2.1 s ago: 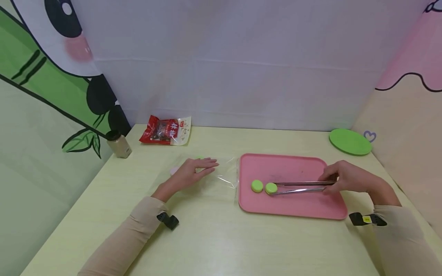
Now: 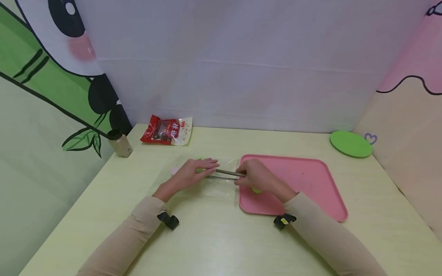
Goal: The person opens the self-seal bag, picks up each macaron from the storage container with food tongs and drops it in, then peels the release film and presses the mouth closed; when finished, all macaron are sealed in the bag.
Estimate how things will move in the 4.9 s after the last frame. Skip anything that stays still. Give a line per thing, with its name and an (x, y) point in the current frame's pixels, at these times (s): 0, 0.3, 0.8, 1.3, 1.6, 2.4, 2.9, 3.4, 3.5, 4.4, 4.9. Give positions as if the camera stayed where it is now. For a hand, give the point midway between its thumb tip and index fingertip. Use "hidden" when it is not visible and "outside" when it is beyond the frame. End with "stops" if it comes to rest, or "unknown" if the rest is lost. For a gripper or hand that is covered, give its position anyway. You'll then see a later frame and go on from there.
metal food tongs: (227, 176) (226, 176) (230, 176) (226, 176) (225, 176) (220, 176) (233, 175) (270, 175) (275, 177) (292, 186) (291, 187)
right hand: (229, 180) (228, 181) (234, 183) (228, 182) (228, 182) (221, 180) (236, 181) (273, 180) (279, 182) (296, 188) (295, 189)

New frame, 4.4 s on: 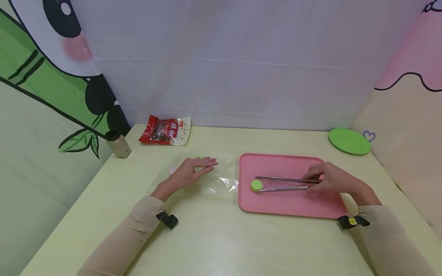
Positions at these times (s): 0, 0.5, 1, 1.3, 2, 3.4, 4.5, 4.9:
metal food tongs: (291, 184) (291, 185) (288, 181) (277, 177) (242, 175) (222, 182) (222, 180) (233, 178)
green macaron: (257, 185) (257, 185) (254, 179) (243, 175) (210, 175) hidden hidden hidden
right hand: (296, 186) (295, 187) (293, 183) (282, 179) (247, 178) (221, 184) (222, 182) (234, 180)

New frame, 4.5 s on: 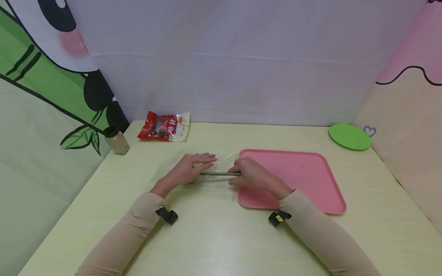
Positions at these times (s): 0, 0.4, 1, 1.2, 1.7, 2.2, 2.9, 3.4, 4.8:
metal food tongs: (222, 177) (233, 175) (281, 161) (292, 161) (324, 157) (354, 173) (353, 192) (351, 196) (351, 196)
right hand: (222, 179) (234, 177) (278, 168) (283, 164) (316, 162) (347, 182) (345, 194) (337, 175) (211, 187)

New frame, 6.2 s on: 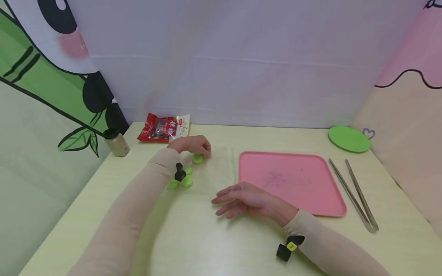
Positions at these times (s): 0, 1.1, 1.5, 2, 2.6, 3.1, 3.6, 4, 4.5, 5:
clear self-seal bag: (200, 175) (191, 195) (193, 190) (193, 189) (194, 188) (195, 190) stops
left hand: (203, 155) (165, 176) (164, 174) (168, 169) (171, 157) (173, 156) (174, 158) (176, 160) stops
right hand: (213, 197) (217, 163) (218, 151) (221, 159) (224, 158) (178, 147) (165, 147) (168, 146) (178, 140) (175, 146)

